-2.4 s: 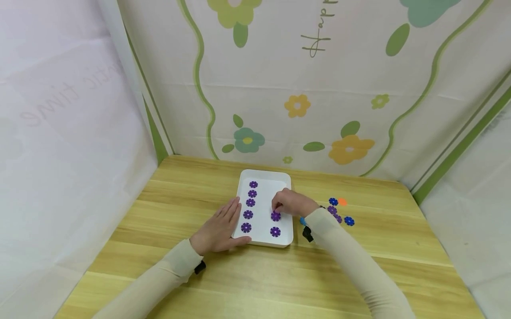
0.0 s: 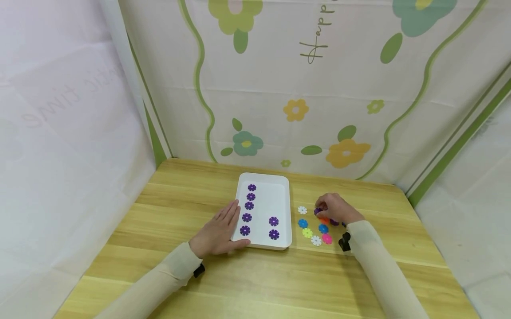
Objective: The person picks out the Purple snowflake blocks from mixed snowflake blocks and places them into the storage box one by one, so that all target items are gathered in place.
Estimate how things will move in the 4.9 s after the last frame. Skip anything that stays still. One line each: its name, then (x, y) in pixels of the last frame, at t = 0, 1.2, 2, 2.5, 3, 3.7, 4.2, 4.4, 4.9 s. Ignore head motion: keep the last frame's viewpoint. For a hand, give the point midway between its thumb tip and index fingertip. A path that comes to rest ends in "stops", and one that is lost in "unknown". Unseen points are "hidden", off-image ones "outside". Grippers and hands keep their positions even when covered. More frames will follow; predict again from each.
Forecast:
purple snowflake block: (319, 212) (285, 201) (274, 209) stops
right hand: (317, 213) (287, 201) (275, 208) (273, 207) (296, 202) (333, 213) (330, 215) stops

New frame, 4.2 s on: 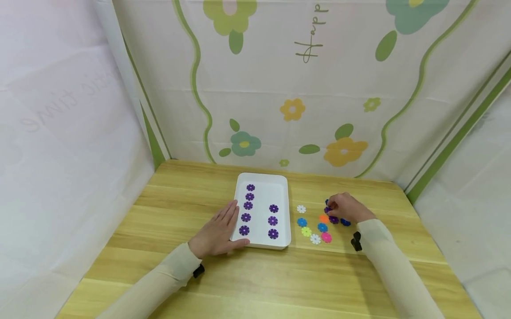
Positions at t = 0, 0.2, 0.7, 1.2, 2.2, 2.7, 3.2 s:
purple snowflake block: (328, 210) (328, 210) (326, 211) (312, 197) (275, 196) stops
right hand: (329, 213) (327, 212) (327, 210) (315, 197) (276, 196) stops

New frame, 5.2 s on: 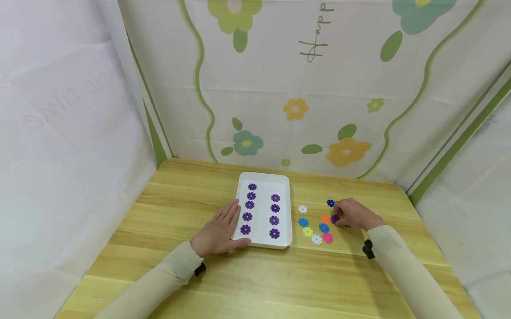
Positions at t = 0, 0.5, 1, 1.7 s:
purple snowflake block: (335, 219) (327, 214) (304, 198) (277, 186)
right hand: (336, 223) (329, 214) (305, 198) (277, 185)

